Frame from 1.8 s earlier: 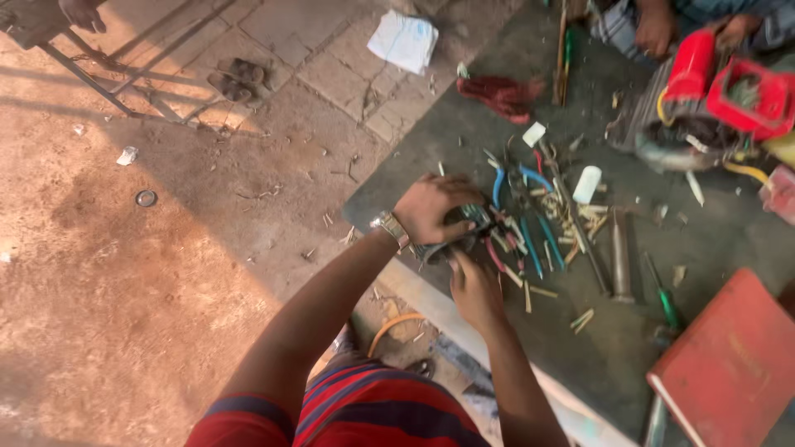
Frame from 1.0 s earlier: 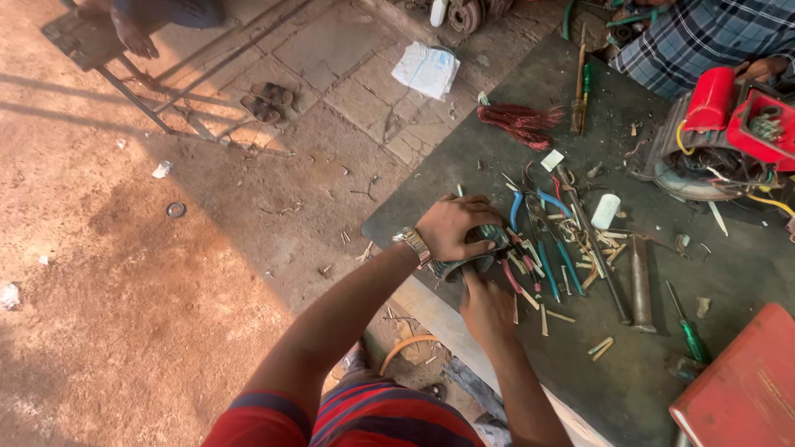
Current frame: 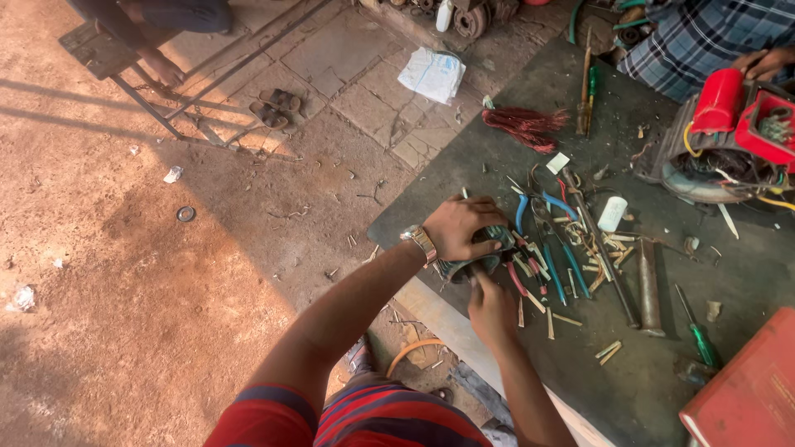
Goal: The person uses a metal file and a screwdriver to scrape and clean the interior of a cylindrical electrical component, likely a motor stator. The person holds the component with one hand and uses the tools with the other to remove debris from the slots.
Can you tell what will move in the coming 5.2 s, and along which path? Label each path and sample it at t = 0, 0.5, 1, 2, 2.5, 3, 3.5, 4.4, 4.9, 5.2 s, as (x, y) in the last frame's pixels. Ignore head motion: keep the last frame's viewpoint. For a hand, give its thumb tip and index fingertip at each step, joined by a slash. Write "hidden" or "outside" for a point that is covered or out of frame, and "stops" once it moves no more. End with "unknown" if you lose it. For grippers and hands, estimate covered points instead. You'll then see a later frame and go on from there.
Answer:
small dark finned motor stator housing: (473, 247) (478, 251) (480, 258) (472, 249) (480, 242) (484, 244) (496, 258) (476, 250) (460, 251) (453, 253)
metal file: (475, 269) (483, 277) (474, 287) (466, 278) (482, 271) (482, 273) (500, 290) (473, 278) (460, 273) (457, 275)
left hand: (494, 250)/(507, 223) (503, 253)/(513, 227) (497, 259)/(515, 233) (495, 271)/(502, 225) (502, 257)/(508, 220) (509, 260)/(515, 220) (523, 260)/(526, 229) (495, 248)/(500, 214) (484, 253)/(487, 220) (472, 267)/(474, 218)
right hand: (474, 282)/(468, 263) (493, 300)/(487, 273) (481, 311)/(480, 282) (461, 288)/(463, 276) (473, 262)/(465, 266) (471, 261)/(462, 266) (491, 282)/(482, 271) (475, 307)/(474, 279) (462, 302)/(462, 273) (458, 300)/(457, 276)

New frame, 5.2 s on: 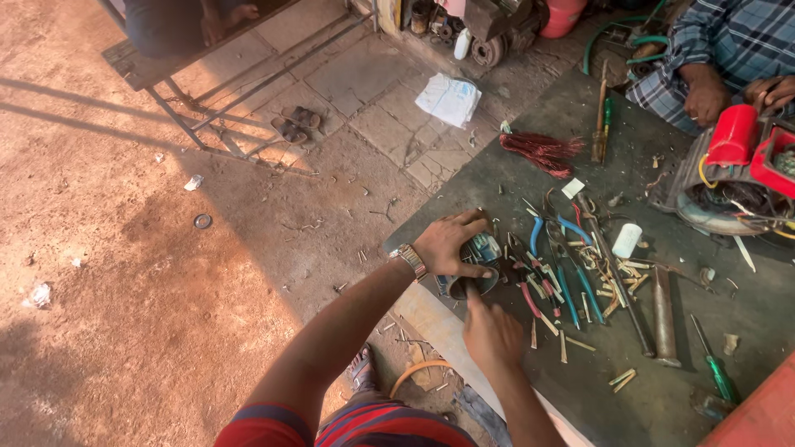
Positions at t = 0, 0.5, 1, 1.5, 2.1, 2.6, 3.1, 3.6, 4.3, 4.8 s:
small dark finned motor stator housing: (467, 263) (464, 283) (501, 292) (501, 286) (512, 280) (516, 272) (515, 270) (529, 263) (541, 281) (529, 280)
metal file: (470, 286) (468, 309) hidden hidden hidden (511, 307) hidden hidden (536, 302) (536, 306)
left hand: (485, 277)/(488, 231) (480, 307)/(487, 259) (514, 311)/(497, 275) (513, 316)/(535, 254) (531, 318)/(537, 261) (529, 308)/(534, 262) (528, 299)/(542, 263) (541, 293)/(550, 261) (556, 309)/(574, 272) (548, 302)/(557, 268)
right hand: (470, 310)/(469, 287) (465, 319)/(469, 313) (493, 324)/(498, 316) (492, 311)/(497, 308) (507, 315)/(508, 306) (513, 329)/(514, 300) (512, 294)/(515, 286) (520, 300)/(521, 282) (531, 309)/(534, 293) (538, 347)/(541, 310)

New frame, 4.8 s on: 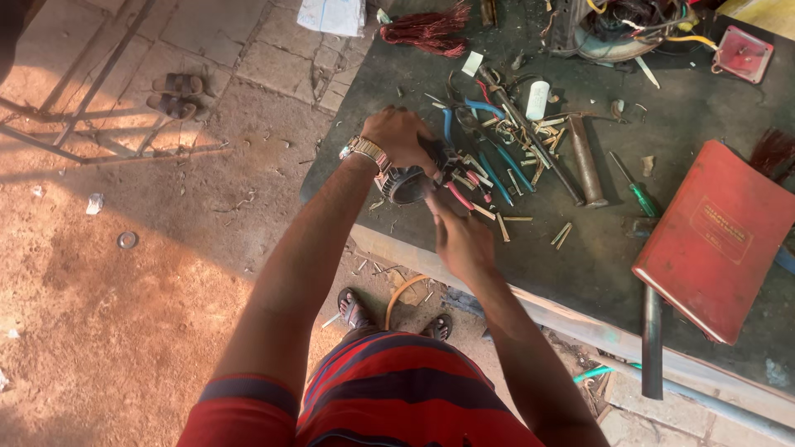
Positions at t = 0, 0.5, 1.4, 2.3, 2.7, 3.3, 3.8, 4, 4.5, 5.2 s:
small dark finned motor stator housing: (409, 166) (403, 166) (469, 167) (466, 158) (428, 157) (369, 151) (396, 156) (402, 164) (404, 160) (412, 150)
metal file: (425, 189) (419, 183) (459, 194) (459, 183) (437, 178) (378, 174) (405, 183) (415, 187) (425, 182) (429, 172)
left hand: (429, 180)/(432, 145) (424, 178)/(426, 142) (488, 188)/(490, 145) (489, 171)/(488, 127) (454, 172)/(456, 129) (387, 166)/(394, 127) (409, 174)/(406, 126) (415, 184)/(409, 133) (421, 176)/(414, 129) (427, 159)/(421, 116)
right hand: (439, 224)/(430, 190) (429, 217)/(425, 183) (468, 218)/(465, 186) (475, 201)/(466, 183) (443, 201)/(439, 180) (375, 178)/(374, 166) (406, 184)/(406, 177) (431, 216)/(416, 177) (436, 205)/(426, 177) (446, 201)/(437, 179)

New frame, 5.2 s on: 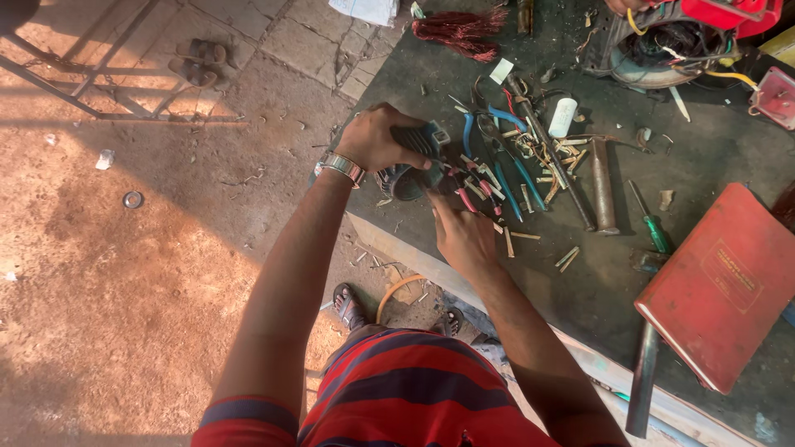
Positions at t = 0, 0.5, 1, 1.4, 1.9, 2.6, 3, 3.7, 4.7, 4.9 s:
left hand: (422, 171)/(424, 124) (427, 170)/(431, 128) (441, 177)/(437, 131) (435, 180)/(433, 132) (415, 183)/(416, 134) (420, 167)/(418, 120) (435, 164)/(436, 123) (429, 173)/(431, 129) stops
right hand: (437, 217)/(431, 193) (430, 208)/(424, 183) (440, 215)/(429, 190) (435, 212)/(431, 192) (420, 212)/(417, 193) (428, 213)/(422, 178) (433, 206)/(427, 185) (434, 211)/(430, 196) (430, 204)/(426, 190) (420, 197)/(425, 202)

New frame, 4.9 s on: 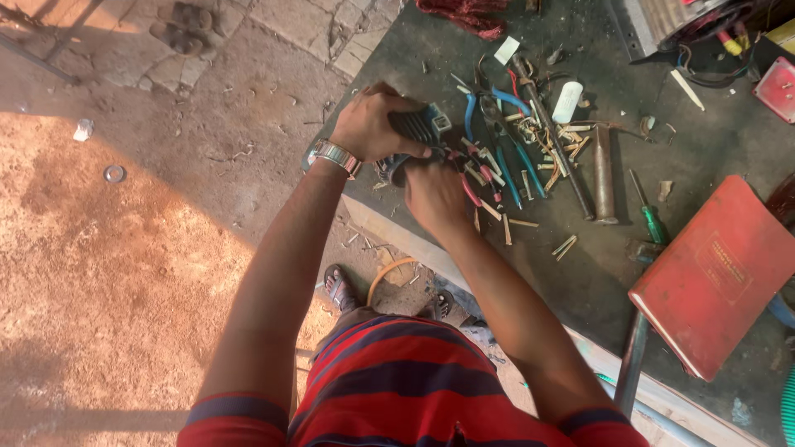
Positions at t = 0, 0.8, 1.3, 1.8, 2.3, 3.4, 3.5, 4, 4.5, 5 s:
small dark finned motor stator housing: (410, 140) (393, 135) (393, 137) (397, 139) (391, 149) (384, 158) (374, 159) stops
metal file: (407, 164) (422, 162) (412, 164) (404, 162) (409, 187) (406, 193) (405, 193) (394, 188) (401, 188) (407, 190)
left hand: (422, 158)/(421, 106) (405, 151)/(396, 99) (405, 151)/(395, 96) (412, 156)/(404, 103) (411, 176)/(400, 119) (403, 208)/(378, 141) (381, 205)/(363, 165) (331, 275)/(328, 257) (329, 284)/(323, 260) (328, 291)/(318, 257)
right hand: (411, 181)/(417, 186) (440, 200)/(434, 176) (419, 193)/(414, 168) (411, 178)/(407, 170) (420, 210)/(409, 182) (415, 206)/(410, 182) (416, 213)/(408, 185) (404, 205)/(397, 183) (411, 207)/(404, 185) (416, 207)/(411, 188)

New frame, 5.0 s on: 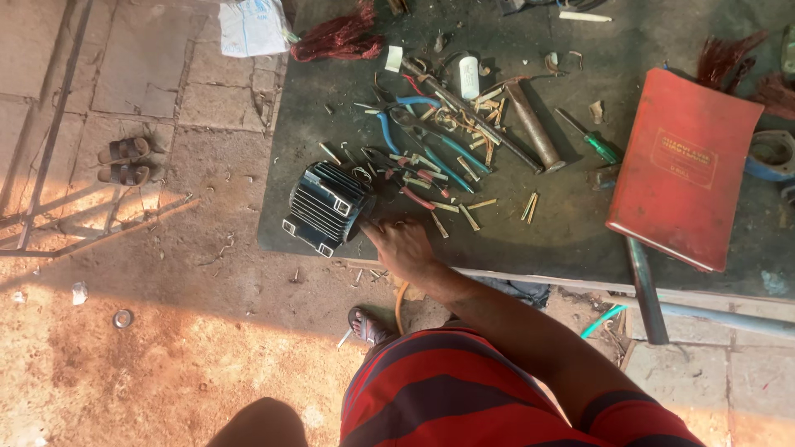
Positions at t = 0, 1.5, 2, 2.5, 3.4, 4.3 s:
small dark finned motor stator housing: (328, 207) (341, 203) (343, 189) (345, 184) (339, 182) (342, 192)
metal file: (363, 223) (377, 228) (369, 206) (372, 203) (349, 193) (372, 207)
left hand: (326, 356)/(306, 327) (392, 202)/(356, 160) (365, 166)/(348, 154) (362, 163)/(344, 150) (338, 158)/(321, 141) (356, 174)/(338, 153)
right hand: (379, 235)/(365, 220) (390, 234)/(367, 215) (389, 219)/(370, 198) (391, 223)/(367, 199) (368, 210)/(353, 188) (389, 221)/(373, 205)

